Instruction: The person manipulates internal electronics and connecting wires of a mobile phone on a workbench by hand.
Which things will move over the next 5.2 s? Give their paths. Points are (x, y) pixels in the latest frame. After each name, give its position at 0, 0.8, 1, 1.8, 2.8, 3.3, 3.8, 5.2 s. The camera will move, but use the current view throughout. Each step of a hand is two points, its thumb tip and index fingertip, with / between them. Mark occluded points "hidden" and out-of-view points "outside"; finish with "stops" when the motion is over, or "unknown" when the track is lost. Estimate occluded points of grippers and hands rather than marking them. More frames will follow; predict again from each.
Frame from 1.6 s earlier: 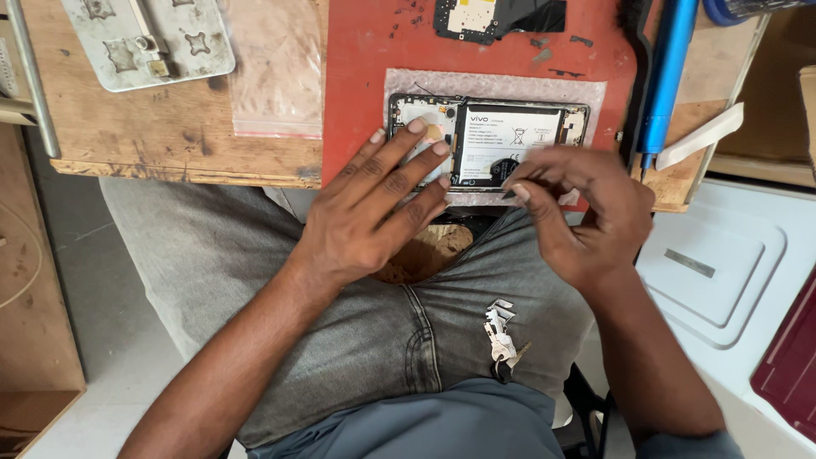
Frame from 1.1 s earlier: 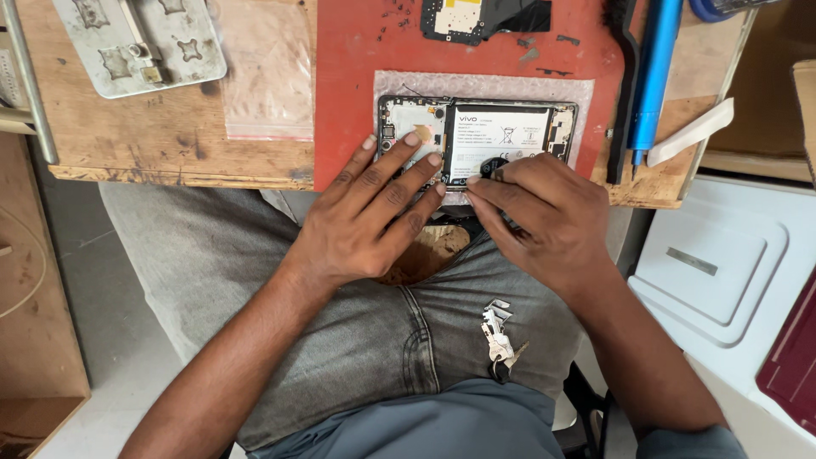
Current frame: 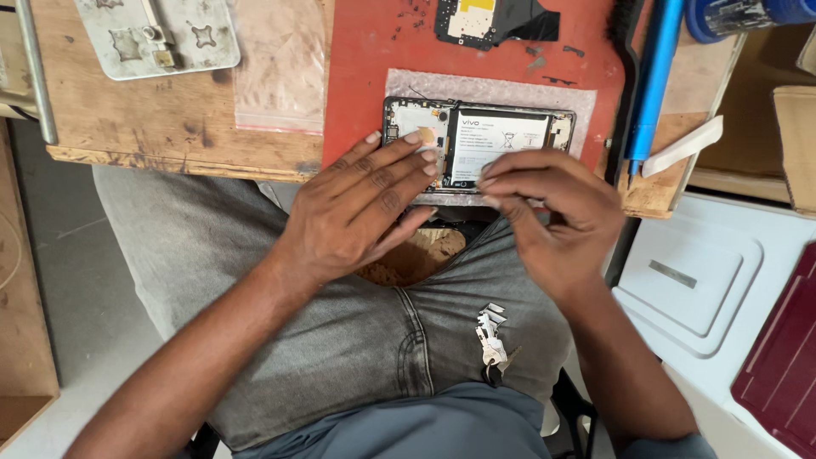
left hand: (429, 205)/(432, 169) (426, 207)/(423, 177) (427, 207)/(423, 180) (427, 203)/(422, 178) (423, 209)/(411, 207) (431, 207)/(420, 205) (425, 200)/(422, 195) (421, 201)/(422, 195)
right hand: (491, 185)/(494, 178) (453, 199)/(458, 189) (449, 209)/(444, 199) (471, 195)/(477, 185) (470, 193)/(477, 186) (492, 188)/(481, 169) (455, 201)/(465, 182) (453, 202)/(456, 177)

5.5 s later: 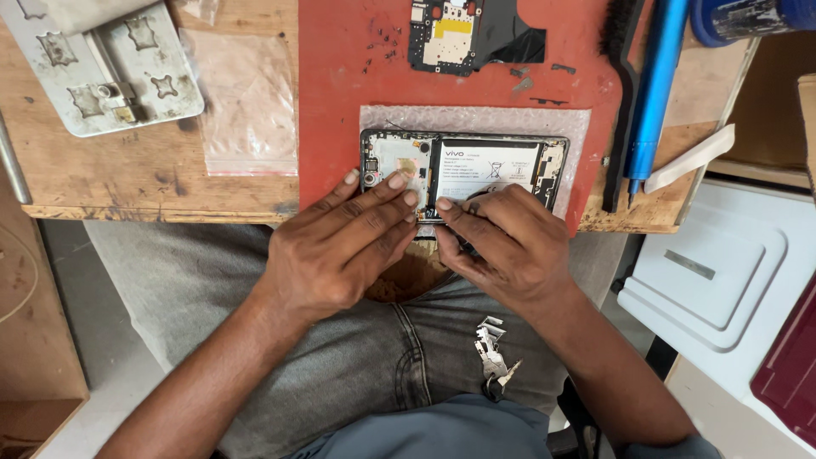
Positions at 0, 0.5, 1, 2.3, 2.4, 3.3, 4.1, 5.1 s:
small thin metal blade: hidden hidden hidden hidden hidden (512, 223) (501, 219) (487, 233)
right hand: (440, 225)/(442, 204) (437, 230)/(439, 207) (436, 228)/(440, 209) (436, 225)/(436, 207) (439, 230)/(439, 207) (473, 221)/(479, 210) (456, 224)/(476, 213) (451, 234)/(470, 216)

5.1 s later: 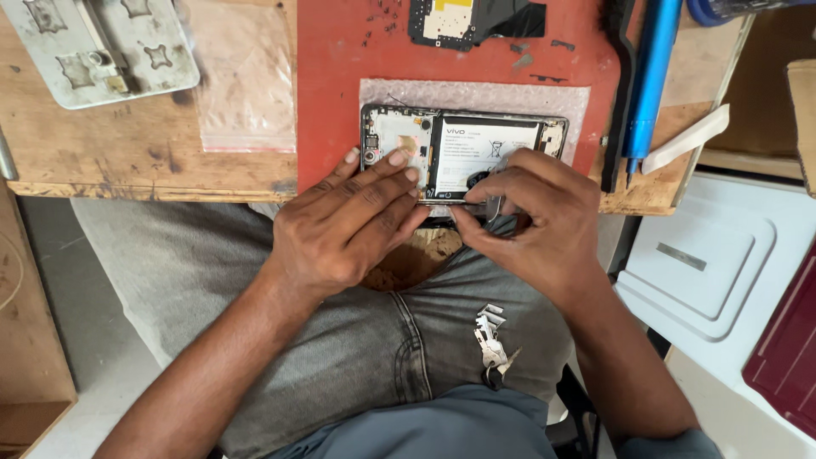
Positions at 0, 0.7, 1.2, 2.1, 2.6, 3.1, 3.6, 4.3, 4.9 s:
small thin metal blade: (493, 207) (486, 206) hidden hidden hidden (483, 208) (483, 209) (550, 156) (621, 100)
left hand: (420, 199)/(411, 195) (413, 205)/(407, 200) (409, 207)/(407, 203) (406, 203)/(401, 202) (403, 206)/(404, 204) (398, 206)/(405, 201) (402, 204)/(403, 202) (404, 198)/(405, 197) (406, 204)/(409, 189)
right hand: (457, 208)/(477, 188) (440, 205)/(476, 195) (442, 209)/(475, 197) (443, 208)/(477, 196) (443, 208)/(475, 196) (443, 207)/(475, 195) (441, 206)/(474, 196) (445, 201)/(479, 190) (595, 127)/(610, 86)

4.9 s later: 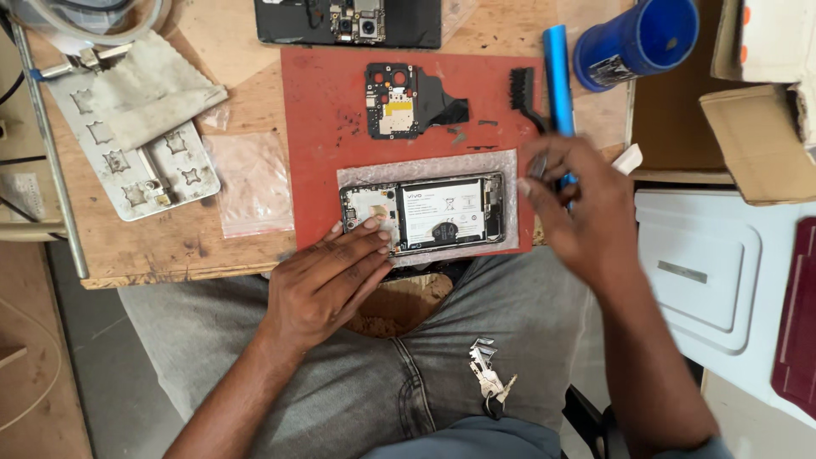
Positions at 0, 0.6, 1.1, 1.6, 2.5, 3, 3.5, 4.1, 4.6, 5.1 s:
thin black plastic button strip: (481, 148) (481, 143) (456, 208) (451, 222) (442, 244) (445, 243) (418, 248) stops
left hand: (385, 266)/(384, 254) (388, 272)/(380, 260) (425, 243)/(422, 213) (417, 222)/(416, 219) (427, 251)/(425, 243) (376, 246)/(368, 241) (375, 284)/(380, 251) (373, 284)/(381, 251) (378, 282)/(398, 250) (387, 284)/(393, 254)
right hand: (525, 187)/(526, 157) (489, 144)/(489, 141) (472, 207)/(475, 195) (463, 231)/(444, 200) (464, 235)/(455, 225) (457, 246)/(454, 233) (434, 253)/(432, 241) (428, 255)/(429, 245) (426, 254)/(428, 247) (431, 249)/(431, 241)

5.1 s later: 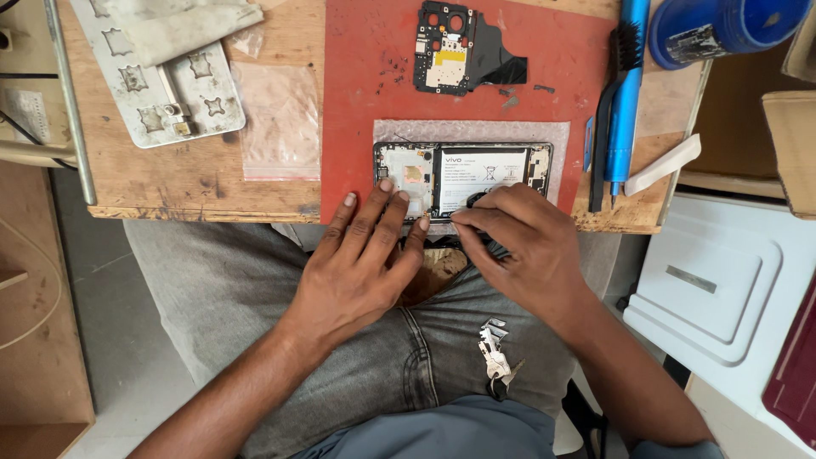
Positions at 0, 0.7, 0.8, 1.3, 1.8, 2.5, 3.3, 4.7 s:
thin black plastic button strip: (442, 219) (446, 221) (448, 220) (446, 222) (448, 224) (477, 233) (463, 235) (445, 220)
left hand: (408, 256)/(417, 225) (412, 256)/(423, 221) (410, 258)/(430, 221) (410, 258)/(429, 224) (399, 250)/(413, 213) (458, 254)/(460, 249) (450, 249)/(450, 233) (407, 263)/(423, 219)
right hand: (460, 224)/(462, 216) (461, 224)/(465, 217) (460, 224)/(466, 217) (460, 227)/(464, 217) (463, 227)/(470, 218) (493, 240)/(495, 224) (481, 237)/(482, 224) (459, 228)/(462, 218)

